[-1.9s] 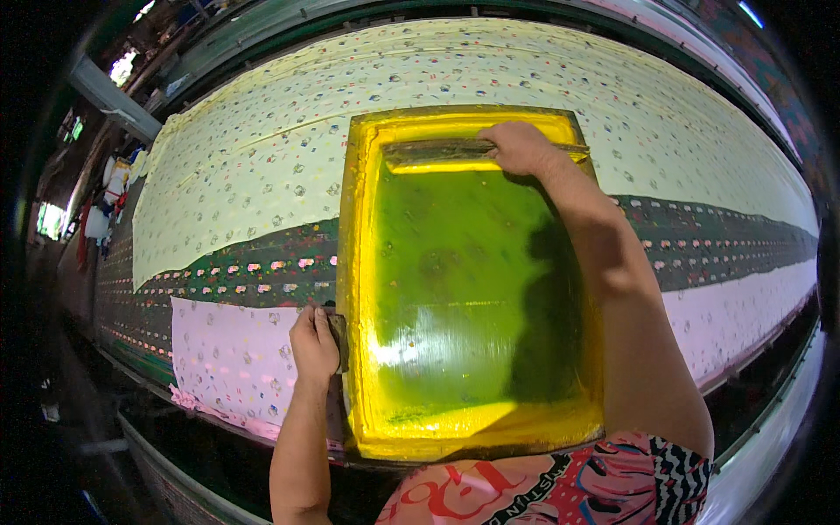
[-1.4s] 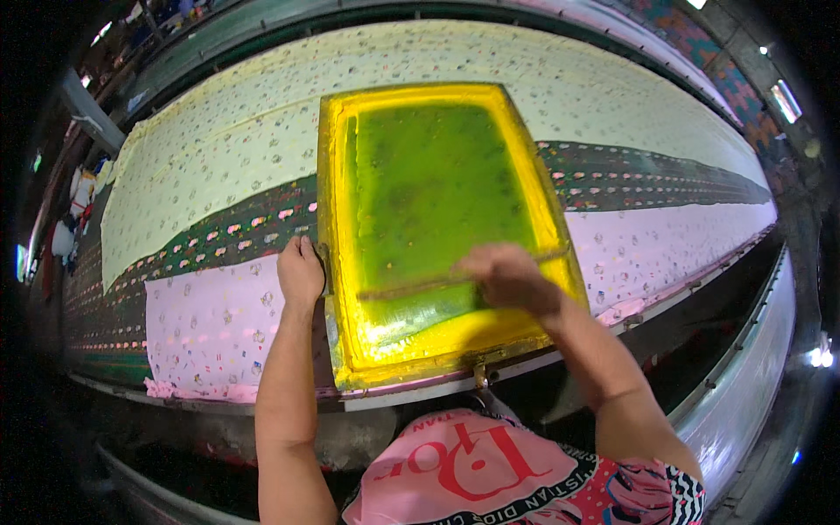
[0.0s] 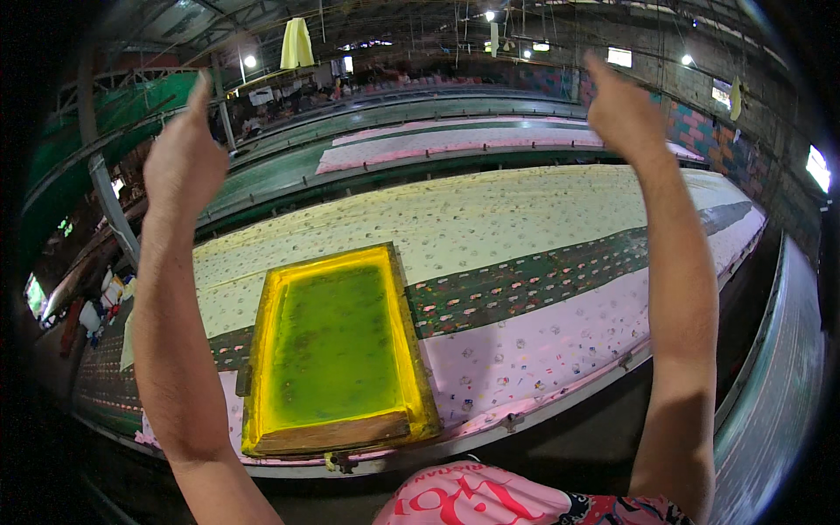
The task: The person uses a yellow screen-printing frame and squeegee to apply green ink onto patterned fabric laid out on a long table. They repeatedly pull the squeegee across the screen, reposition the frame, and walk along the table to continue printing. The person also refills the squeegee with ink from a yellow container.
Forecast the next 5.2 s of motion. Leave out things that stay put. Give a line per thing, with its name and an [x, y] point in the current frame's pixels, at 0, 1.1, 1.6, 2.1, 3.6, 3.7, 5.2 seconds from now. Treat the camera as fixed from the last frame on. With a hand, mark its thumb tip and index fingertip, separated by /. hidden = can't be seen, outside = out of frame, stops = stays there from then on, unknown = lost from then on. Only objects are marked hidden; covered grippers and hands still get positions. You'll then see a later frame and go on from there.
yellow screen-printing frame: [336, 348] [336, 348] [336, 348] [336, 348] [336, 348] [336, 348] [351, 341]
wooden squeegee: [333, 434] [333, 434] [333, 434] [333, 434] [333, 434] [333, 434] [355, 445]
left hand: [199, 146]/[203, 74] [419, 276]/[435, 249] [385, 241]/[400, 173] [216, 107]/[229, 40] [379, 337]/[383, 315] [364, 322]/[366, 302] [245, 367]/[248, 376]
right hand: [608, 104]/[596, 61] [529, 262]/[506, 223] [492, 233]/[489, 177] [541, 60]/[560, 11] [467, 310]/[453, 275] [469, 303]/[457, 270] [437, 376]/[433, 363]

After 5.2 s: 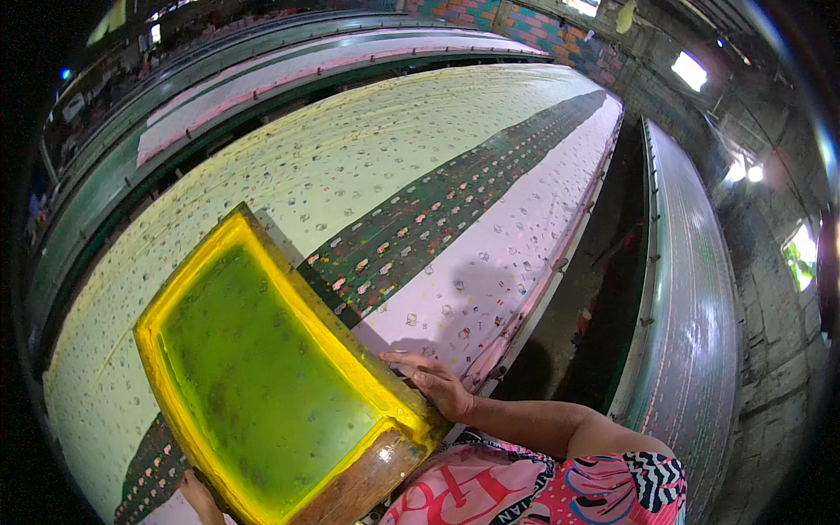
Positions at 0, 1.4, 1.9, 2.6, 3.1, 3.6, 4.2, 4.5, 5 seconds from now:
yellow screen-printing frame: [269, 374] [470, 193] [477, 191] [470, 217] [472, 219] [472, 213] [459, 209] [454, 208] [463, 216]
wooden squeegee: [361, 483] [531, 267] [535, 266] [533, 272] [534, 256] [504, 243] [407, 154] [397, 144] [444, 182]
left hand: [185, 466]/[193, 471] [411, 261]/[402, 269] [403, 261]/[402, 274] [407, 258]/[404, 272] [403, 257]/[396, 270] [405, 263]/[404, 270] [408, 273]/[413, 279] [410, 276]/[415, 281] [402, 275]/[405, 282]
right hand: [413, 377]/[389, 359] [545, 194]/[534, 191] [551, 196]/[539, 192] [560, 253]/[548, 248] [552, 242]/[538, 245] [520, 237]/[505, 232] [411, 162]/[395, 157] [402, 151]/[387, 146] [451, 185]/[436, 182]

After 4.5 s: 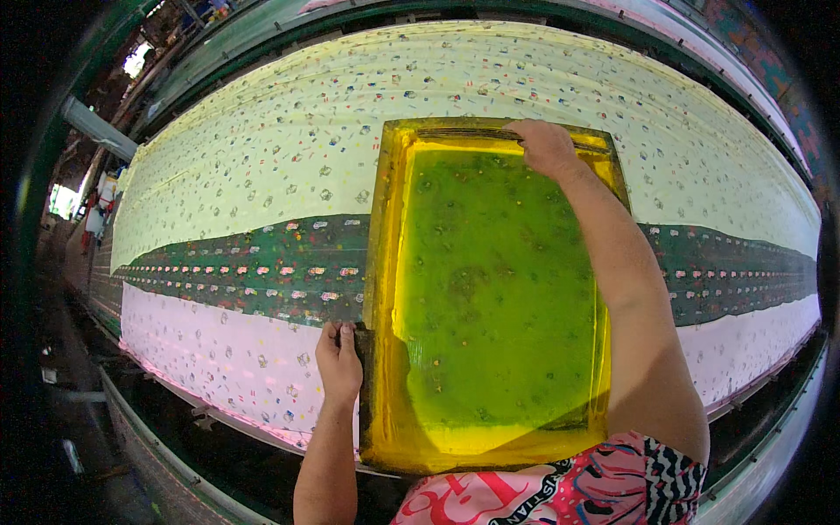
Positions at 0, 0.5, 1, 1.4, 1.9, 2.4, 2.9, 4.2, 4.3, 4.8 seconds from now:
yellow screen-printing frame: [499, 291] [502, 306] [504, 312] [507, 294] [532, 301] [528, 304] [575, 297] [751, 291] [750, 292] [723, 294]
wooden squeegee: [509, 135] [519, 244] [510, 430] [502, 453] [493, 439] [496, 444] [535, 436] [740, 389] stops
left hand: [344, 323]/[351, 330] [343, 313]/[348, 319] [352, 298]/[358, 299] [342, 290]/[343, 283] [328, 297]/[323, 303] [319, 301]/[320, 317] [340, 278]/[363, 283] [691, 309]/[680, 313] [690, 310]/[683, 317] [682, 307]/[667, 310]
right hand: [528, 148]/[511, 127] [532, 255]/[518, 234] [520, 441]/[507, 423] [498, 476]/[499, 452] [603, 396]/[624, 363] [627, 379]/[635, 358] [687, 359]/[681, 329] [779, 333]/[771, 322] [775, 335]/[770, 322] [741, 399]/[740, 387]

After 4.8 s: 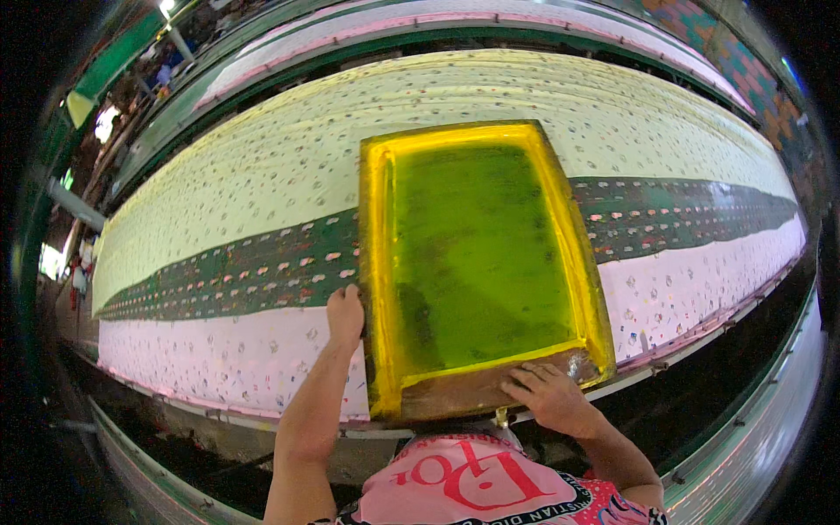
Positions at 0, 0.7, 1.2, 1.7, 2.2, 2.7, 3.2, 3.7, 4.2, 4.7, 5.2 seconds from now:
yellow screen-printing frame: [479, 262] [469, 274] [471, 268] [473, 253] [474, 261] [475, 272] [485, 267] [471, 258] [491, 255] [501, 247] [611, 232]
wooden squeegee: [496, 385] [494, 390] [468, 237] [454, 141] [473, 159] [497, 298] [503, 384] [508, 385] [498, 388] [499, 389] [621, 336]
left hand: [355, 284]/[358, 292] [363, 272]/[367, 285] [355, 280]/[360, 292] [347, 289]/[352, 300] [346, 289]/[350, 299] [351, 279]/[355, 284] [353, 271]/[356, 274] [337, 278]/[335, 289] [334, 285]/[331, 297] [332, 275]/[323, 288] [436, 226]/[421, 231]
right hand: [526, 403]/[506, 384] [508, 397]/[489, 380] [480, 248]/[458, 233] [464, 145]/[448, 135] [478, 163]/[466, 151] [503, 305]/[486, 295] [497, 405]/[492, 375] [556, 372]/[553, 344] [595, 305]/[597, 280] [612, 300]/[610, 277] [689, 247]/[683, 224]

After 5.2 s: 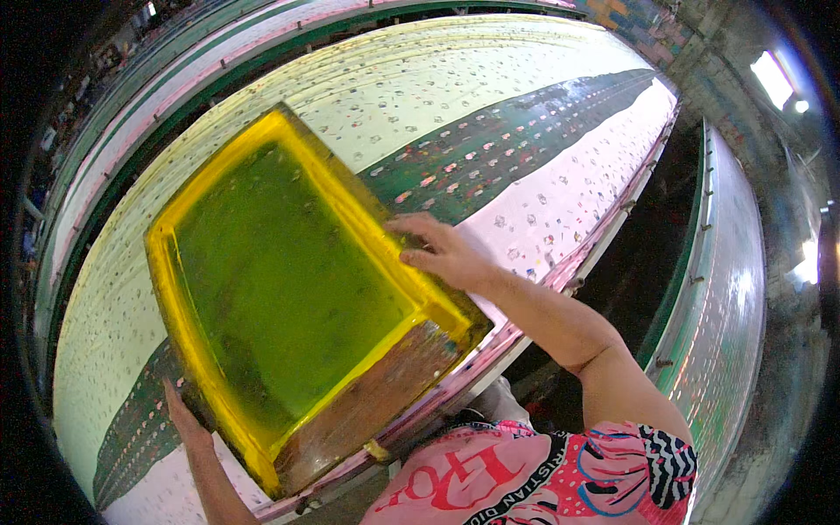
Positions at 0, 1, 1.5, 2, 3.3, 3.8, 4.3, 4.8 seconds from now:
yellow screen-printing frame: [299, 295] [480, 174] [484, 172] [477, 187] [465, 206] [467, 203] [461, 199] [450, 194]
wooden squeegee: [367, 404] [557, 268] [555, 267] [550, 272] [548, 273] [540, 273] [432, 157] [386, 106]
left hand: [166, 382]/[177, 376] [350, 255]/[356, 263] [354, 247]/[357, 258] [365, 254]/[348, 278] [365, 249]/[361, 267] [375, 252]/[377, 268] [369, 271]/[375, 282] [371, 278]/[380, 293]
right hand: [401, 261]/[390, 226] [576, 160]/[556, 161] [578, 163]/[558, 161] [578, 253]/[562, 234] [558, 280]/[539, 272] [552, 272]/[530, 266] [442, 160]/[421, 156] [398, 106]/[379, 104]

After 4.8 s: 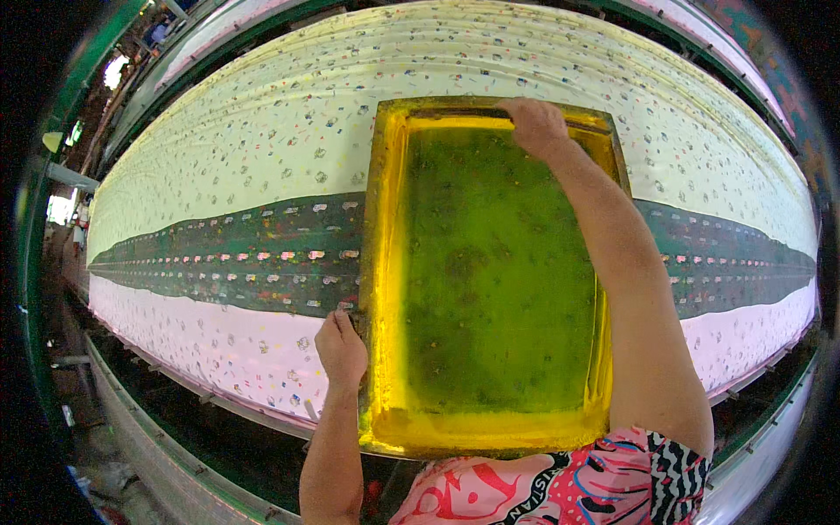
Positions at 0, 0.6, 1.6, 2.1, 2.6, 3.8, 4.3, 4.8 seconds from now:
yellow screen-printing frame: [496, 273] [495, 288] [506, 271] [523, 282] [515, 280] [745, 282] [752, 284] [743, 293]
wooden squeegee: [505, 114] [518, 227] [505, 436] [498, 422] [491, 428] [726, 380] [738, 377] [737, 375]
left hand: [340, 309]/[346, 321] [340, 300]/[345, 301] [340, 274]/[341, 280] [320, 282]/[317, 289] [318, 276]/[311, 276] [684, 282]/[645, 279] [704, 289]/[693, 296] [692, 283]/[669, 291]
right hand: [520, 123]/[499, 106] [525, 234]/[509, 213] [512, 457]/[513, 431] [606, 376]/[629, 340] [631, 366]/[633, 343] [771, 320]/[766, 306] [772, 325]/[767, 311] [740, 386]/[740, 374]

